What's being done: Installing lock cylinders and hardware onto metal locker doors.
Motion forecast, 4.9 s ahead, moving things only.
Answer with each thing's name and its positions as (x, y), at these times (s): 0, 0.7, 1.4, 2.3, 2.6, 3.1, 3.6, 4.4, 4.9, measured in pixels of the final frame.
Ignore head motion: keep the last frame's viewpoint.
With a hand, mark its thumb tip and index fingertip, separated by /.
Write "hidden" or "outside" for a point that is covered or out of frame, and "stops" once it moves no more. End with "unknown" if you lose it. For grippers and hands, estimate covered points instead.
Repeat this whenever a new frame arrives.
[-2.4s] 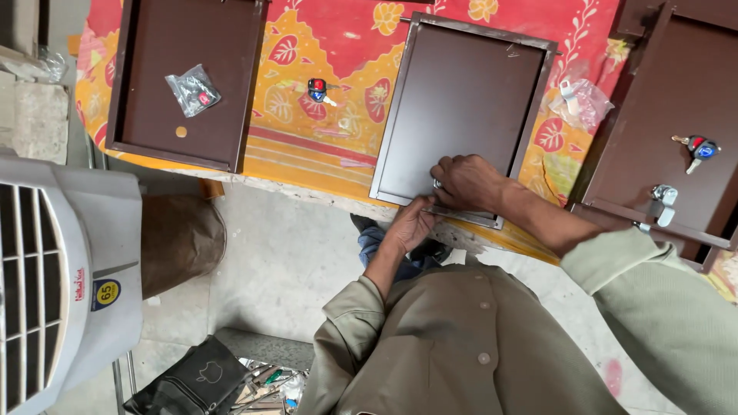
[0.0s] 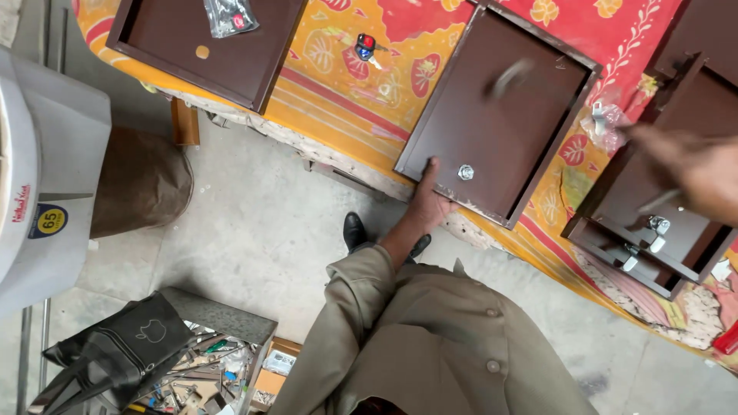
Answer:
brown metal locker door: (498, 113) (483, 111) (500, 112) (499, 117) (492, 118) (496, 121) (501, 133) (459, 117) (497, 133)
T-handle socket wrench: (600, 133) (506, 154) (563, 180) (514, 158) (522, 172) (506, 164) (504, 162) hidden hidden
silver lock cylinder with nut: (465, 173) (453, 165) (471, 168) (468, 168) (463, 172) (465, 172) (465, 180) (439, 178) (467, 194)
left hand: (433, 161)/(456, 158) (451, 157)/(446, 163) (459, 159)/(453, 167) (457, 158)/(450, 170) (460, 161)/(452, 169) (461, 169)/(446, 172) (458, 168)/(453, 173) (421, 182)/(428, 186) (422, 236)/(406, 241)
right hand: (647, 178)/(605, 136) (563, 164)/(562, 159) (648, 159)/(625, 179) (591, 180)/(546, 157) (602, 196)/(562, 173) (540, 204)/(549, 174) (521, 175)/(568, 181) outside unknown

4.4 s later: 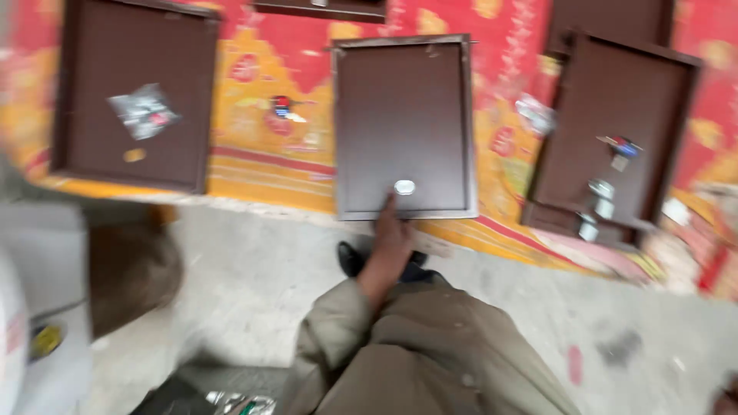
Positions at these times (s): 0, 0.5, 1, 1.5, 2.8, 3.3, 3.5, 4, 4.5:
brown metal locker door: (405, 128) (440, 135) (440, 135) (404, 117) (396, 96) stops
silver lock cylinder with nut: (404, 187) (429, 196) (429, 196) (405, 179) (383, 174) stops
silver cam latch plate: hidden hidden hidden hidden hidden (424, 205) (408, 202) (398, 200) hidden
small clear plastic bag: (534, 114) (534, 114) (534, 114) (534, 114) (523, 102) (521, 85) stops
left hand: (391, 194)/(399, 196) (401, 246)/(389, 254) (163, 140)/(144, 128) (162, 97)/(154, 77) (325, 217)/(325, 192) (383, 172)/(386, 175) (390, 164)/(393, 165) (374, 152)/(383, 164) (379, 152)/(383, 159)

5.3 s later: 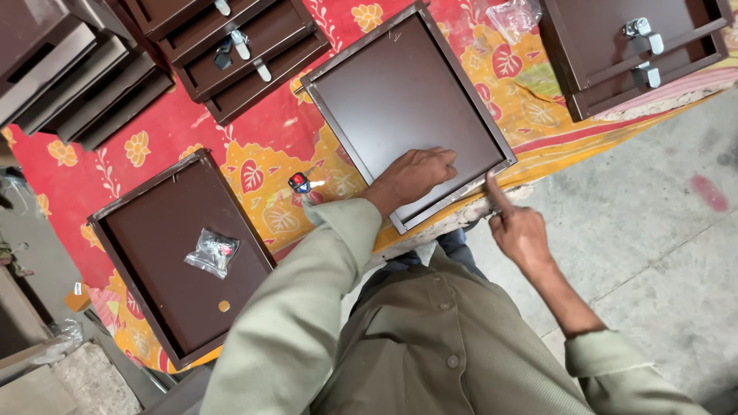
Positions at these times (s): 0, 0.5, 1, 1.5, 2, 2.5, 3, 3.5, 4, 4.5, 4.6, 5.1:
silver cam latch plate: hidden hidden (527, 200) (444, 184) stops
small silver screw: hidden hidden (430, 142) (430, 142) (430, 142) hidden hidden hidden (439, 172) (439, 174) (439, 178) (435, 172)
left hand: (439, 174)/(443, 177) (433, 168)/(446, 166) (419, 152)/(426, 149) (437, 181)/(442, 171) (435, 179)/(442, 174) (421, 156)/(427, 156) (435, 175)/(438, 177) (440, 177)/(440, 176) (436, 176)/(440, 169) (439, 178)/(436, 174) (437, 177)/(440, 174) (441, 178)/(435, 164)
right hand: (493, 219)/(484, 175) (489, 221)/(481, 178) (530, 209)/(528, 190) (453, 191)/(449, 184) (442, 194)/(448, 187) (445, 194)/(449, 189) (445, 193)/(447, 185) stops

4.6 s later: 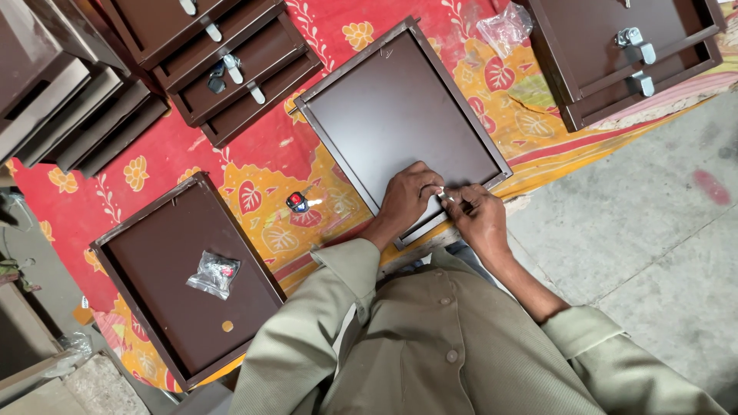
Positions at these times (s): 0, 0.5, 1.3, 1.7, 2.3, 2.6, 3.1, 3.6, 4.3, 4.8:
silver cam latch plate: (445, 197) (443, 194) (440, 193) (444, 194) (447, 195) (444, 194) (448, 202) (448, 200) (457, 189) (462, 192)
small silver screw: (439, 189) (435, 184) (432, 185) (439, 187) (439, 187) (439, 187) (440, 192) (443, 183) (447, 170) (450, 176)
left hand: (438, 188)/(440, 185) (441, 190)/(436, 176) (441, 192)/(435, 177) (365, 157)/(322, 126) (393, 189)/(374, 164) (392, 101)/(339, 64) (445, 196)/(442, 192) (444, 190)/(439, 177) (444, 175)/(447, 171) (439, 176)/(453, 170)
right hand: (445, 204)/(447, 195) (444, 205)/(445, 196) (445, 203)/(449, 196) (448, 203)/(451, 191) (452, 204)/(455, 193) (449, 204)/(452, 193) (449, 205)/(454, 198) (454, 205)/(457, 201) (453, 195)/(454, 183) (459, 200)/(462, 187)

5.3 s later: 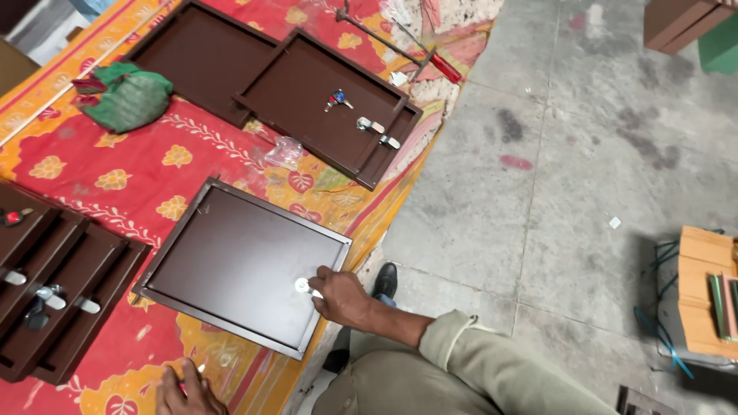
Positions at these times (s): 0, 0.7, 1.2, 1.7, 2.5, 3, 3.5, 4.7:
red-handled screwdriver: (436, 59) (436, 59) (461, 38) (360, 139) (181, 350) (167, 378) (230, 366) (334, 294)
small silver screw: (301, 284) (301, 284) (301, 284) (301, 284) hidden hidden (288, 319) hidden
bunch of red and blue keys: (190, 380) (196, 385) (194, 414) stops
left hand: (204, 376)/(185, 362) (204, 390)/(180, 375) (219, 389)/(159, 405) (284, 288)/(237, 261) (290, 297)/(293, 284) (293, 297)/(297, 286) (329, 314)/(299, 294) (324, 312)/(301, 293)
right hand: (316, 301)/(312, 288) (471, 150)/(483, 141) (484, 58)/(493, 61) (394, 146)/(383, 135) (248, 281)/(216, 275) (245, 304)/(227, 293) (323, 292)/(304, 284) (392, 273)/(387, 253)

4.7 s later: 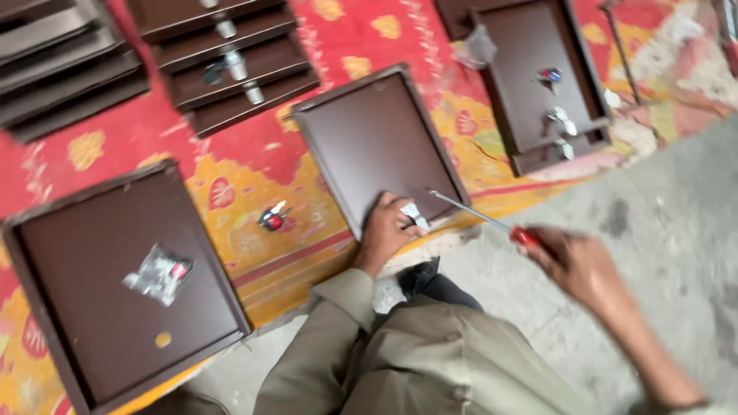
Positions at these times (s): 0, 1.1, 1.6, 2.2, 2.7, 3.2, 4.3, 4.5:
T-handle socket wrench: (623, 55) hidden hidden (458, 186) (452, 180) (467, 173) (479, 163) (599, 196)
red-handled screwdriver: (502, 227) hidden hidden (646, 116) stops
left hand: (423, 232)/(416, 202) (424, 235)/(426, 215) (419, 191)/(392, 161) (413, 207)/(411, 190) (413, 203)/(405, 186) (440, 246)/(407, 191) (432, 248)/(414, 195) (422, 240)/(412, 225)

